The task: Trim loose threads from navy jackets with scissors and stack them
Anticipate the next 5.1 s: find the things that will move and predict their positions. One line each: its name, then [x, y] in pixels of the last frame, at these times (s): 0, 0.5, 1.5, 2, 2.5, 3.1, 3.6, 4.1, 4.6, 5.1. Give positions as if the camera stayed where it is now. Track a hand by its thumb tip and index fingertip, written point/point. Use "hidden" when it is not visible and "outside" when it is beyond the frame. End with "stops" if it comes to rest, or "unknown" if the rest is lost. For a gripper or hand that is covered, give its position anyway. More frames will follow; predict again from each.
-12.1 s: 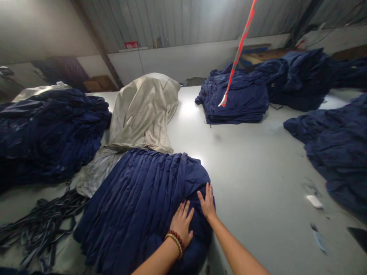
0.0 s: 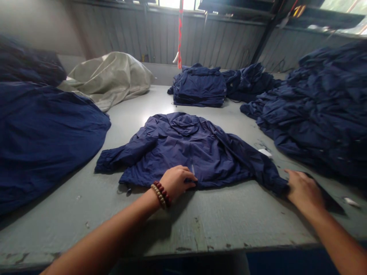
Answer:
light blue thread snips: hidden hidden [268, 193] hidden hidden [207, 156] [206, 164] [204, 165] stops
left hand: [195, 185]/[197, 182] [194, 189]/[197, 181] [192, 192]/[195, 181] [193, 188]/[194, 182] [197, 189]/[193, 181] [194, 172]/[193, 171] [193, 171]/[193, 171] [193, 173]/[194, 173] stops
right hand: [281, 183]/[278, 172] [281, 184]/[276, 177] [258, 191]/[262, 187] [266, 192]/[277, 197] unknown

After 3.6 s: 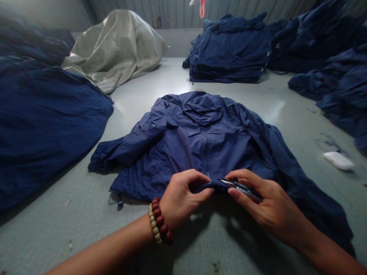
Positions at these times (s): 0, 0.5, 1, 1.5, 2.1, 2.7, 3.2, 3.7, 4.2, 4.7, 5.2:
light blue thread snips: [240, 188] [237, 189] [234, 190] [234, 191] [240, 184] [280, 173] outside outside [237, 200] [223, 176] [229, 185]
left hand: [214, 189]/[214, 187] [214, 193]/[215, 191] [215, 194]/[216, 192] [215, 194]/[216, 192] [223, 199]/[220, 189] [219, 193]/[214, 199] outside [214, 182]/[218, 181] [167, 218]/[175, 199] [206, 212]/[205, 196] [207, 196]/[205, 193]
right hand: [229, 190]/[224, 183] [229, 192]/[224, 182] [225, 194]/[221, 185] [224, 194]/[219, 186] [229, 186]/[225, 178] [265, 176]/[259, 159] outside outside/[359, 224] [233, 204]/[223, 204] [223, 176]/[216, 181] [222, 188]/[218, 179]

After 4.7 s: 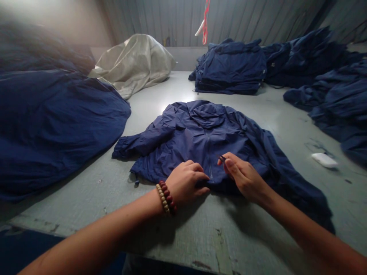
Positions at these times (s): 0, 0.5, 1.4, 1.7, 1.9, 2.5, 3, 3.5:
light blue thread snips: [225, 161] [230, 168] [224, 176] [224, 176] [224, 177] [227, 175] [260, 156] outside
left hand: [211, 192]/[210, 181] [213, 176]/[211, 175] [212, 176]/[211, 178] [212, 176]/[211, 178] [212, 177]/[211, 178] [213, 179]/[216, 176] [228, 175]/[221, 181] outside
right hand: [225, 159]/[219, 167] [224, 170]/[221, 165] [224, 179]/[218, 173] [225, 180]/[217, 173] [224, 180]/[217, 175] [225, 176]/[219, 173] [259, 159]/[247, 155] outside

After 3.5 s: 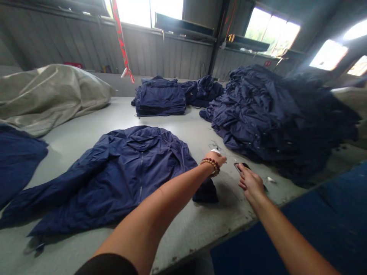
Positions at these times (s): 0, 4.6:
navy hooded jacket: [133, 176] [126, 207]
left hand: [229, 160]/[229, 159] outside

